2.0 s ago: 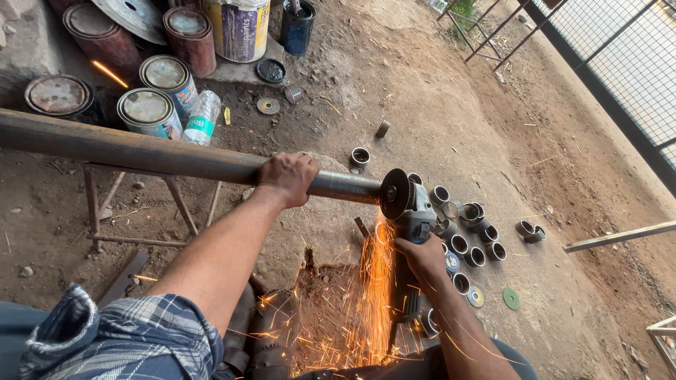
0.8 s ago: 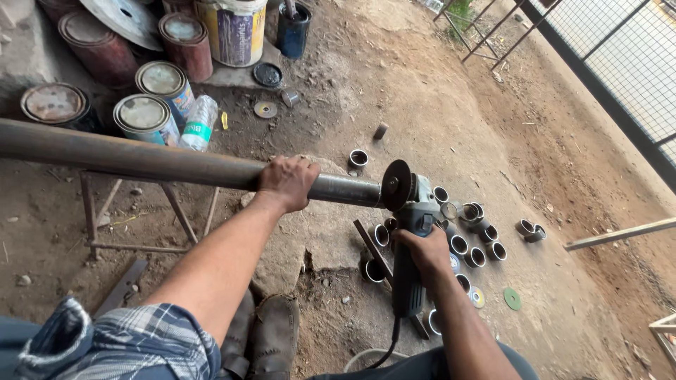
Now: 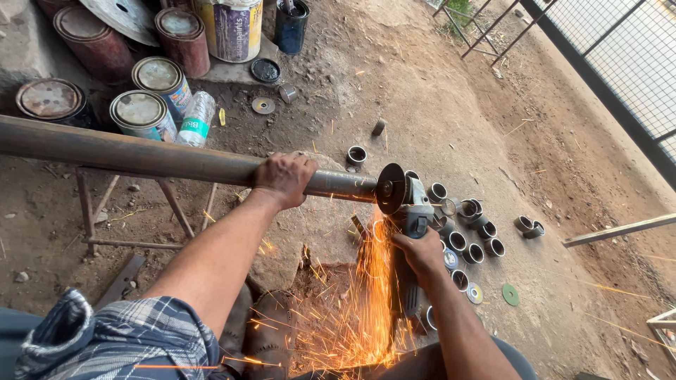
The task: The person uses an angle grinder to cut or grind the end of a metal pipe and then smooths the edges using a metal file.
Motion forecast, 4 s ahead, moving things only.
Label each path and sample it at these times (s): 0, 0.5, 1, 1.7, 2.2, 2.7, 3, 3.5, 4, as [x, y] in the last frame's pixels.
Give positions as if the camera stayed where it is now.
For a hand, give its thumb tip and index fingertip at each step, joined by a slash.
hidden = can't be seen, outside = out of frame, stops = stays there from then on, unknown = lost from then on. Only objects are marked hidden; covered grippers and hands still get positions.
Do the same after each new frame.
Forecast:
left hand: [298, 182]/[308, 169] [296, 183]/[305, 169] [297, 182]/[305, 170] [298, 196]/[305, 181] [296, 179]/[305, 174] stops

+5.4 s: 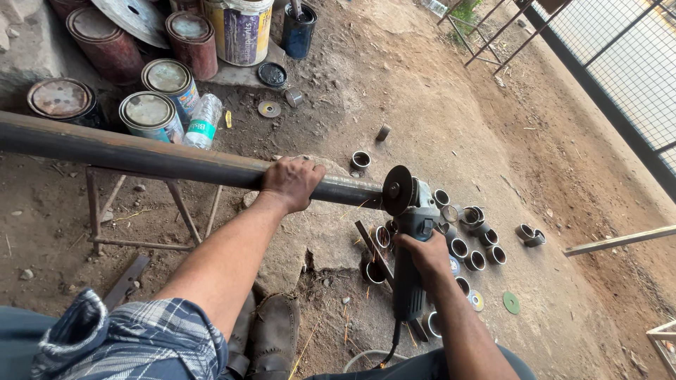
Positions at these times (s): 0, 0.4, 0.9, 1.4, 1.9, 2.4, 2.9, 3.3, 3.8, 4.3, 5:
left hand: [305, 181]/[313, 173] [304, 183]/[312, 173] [303, 183]/[312, 173] [304, 184]/[313, 171] [303, 184]/[315, 172] [303, 197]/[311, 181] [304, 183]/[312, 175] [300, 185]/[310, 177] [301, 186]/[312, 175] [301, 187]/[311, 174] [301, 194]/[310, 182]

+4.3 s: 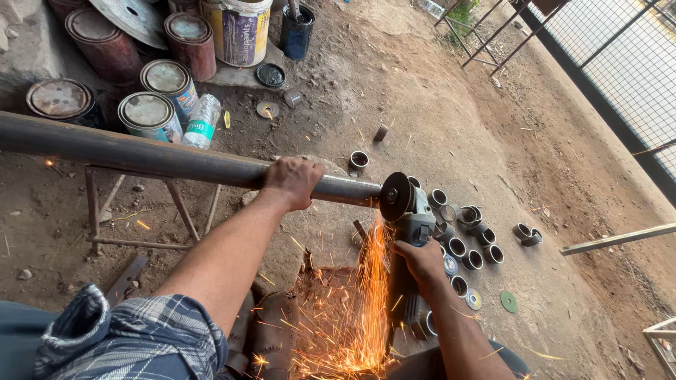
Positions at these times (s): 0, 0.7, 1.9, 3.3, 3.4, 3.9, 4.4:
angle grinder: [411, 240] [416, 241] [412, 237] [412, 241] [420, 238] [451, 234] [508, 278]
left hand: [301, 186]/[310, 174] [300, 193]/[309, 182] [305, 198]/[311, 179] [304, 197]/[310, 180] [304, 196]/[311, 179] [400, 243]/[379, 223] [450, 311]/[436, 289]
right hand: [393, 244]/[397, 241] [398, 243]/[403, 242] [396, 242]/[402, 240] [395, 244]/[402, 243] [403, 239]/[408, 237] [475, 219]/[438, 221] [470, 234]/[458, 236]

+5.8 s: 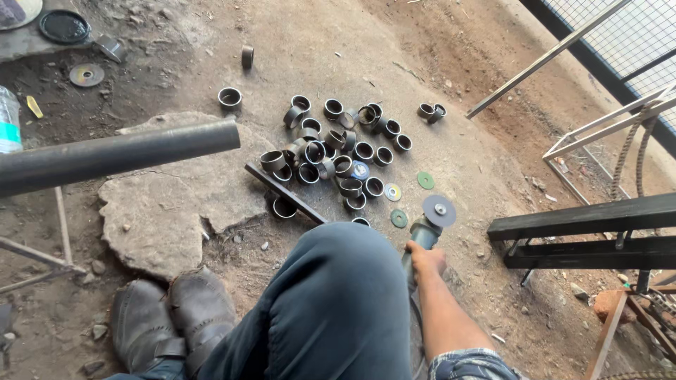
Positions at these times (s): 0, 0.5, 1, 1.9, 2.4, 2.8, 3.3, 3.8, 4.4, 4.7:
right hand: [407, 248]/[421, 257] [408, 252]/[421, 260] [415, 245]/[424, 250] [313, 157]/[321, 147] [288, 227]/[277, 214] [286, 233]/[280, 222] [304, 171]/[312, 142] [306, 156]/[319, 148] [333, 166]/[335, 159] [355, 163]/[357, 160]

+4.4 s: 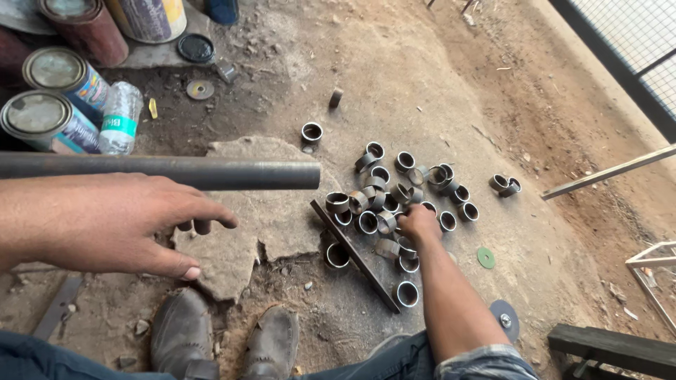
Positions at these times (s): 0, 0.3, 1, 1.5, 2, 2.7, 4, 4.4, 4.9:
left hand: [197, 274]/[224, 221] [215, 269]/[239, 216] [212, 285]/[238, 230] [218, 296]/[255, 234] [201, 292]/[243, 228] [203, 255]/[234, 201] [167, 281]/[203, 222] [157, 276]/[196, 219] [185, 330]/[217, 262]
right hand: [404, 217]/[407, 210] [427, 220]/[430, 217] [443, 246]/[444, 235] [413, 270]/[408, 257] [410, 259]/[412, 251] [329, 183]/[332, 157] [341, 130]/[304, 131] [375, 144]/[346, 142] [369, 158]/[349, 152]

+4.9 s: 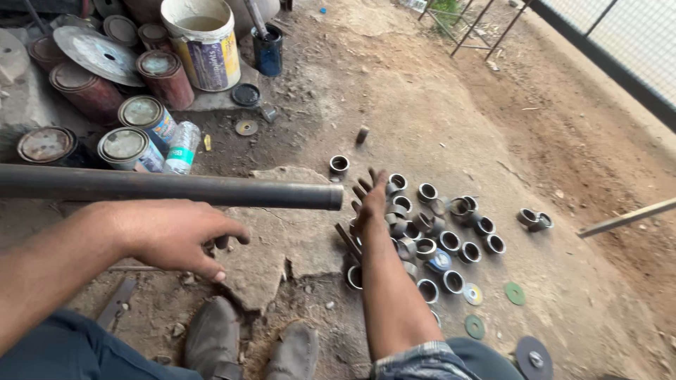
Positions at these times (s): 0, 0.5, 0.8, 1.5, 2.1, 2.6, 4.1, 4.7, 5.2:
long metal pipe: [171, 189] [171, 189] [171, 189] [217, 179] [220, 178] stops
long flat metal file: [351, 247] [369, 258] [374, 255] [390, 240] [366, 236] [370, 240] [381, 226] [376, 227] [378, 235]
short steel pipe ring: [336, 196] [336, 196] [336, 196] [337, 186] stops
left hand: [222, 284]/[249, 242] [250, 268]/[275, 226] [287, 220]/[306, 175] [338, 199]/[331, 169] stops
right hand: [384, 175]/[368, 172] [355, 241]/[369, 235] [369, 253]/[366, 249] [368, 230]/[365, 234] [346, 233]/[351, 226] [344, 233]/[341, 233] [352, 221]/[349, 217] [349, 223]/[346, 222] [358, 225]/[357, 222]

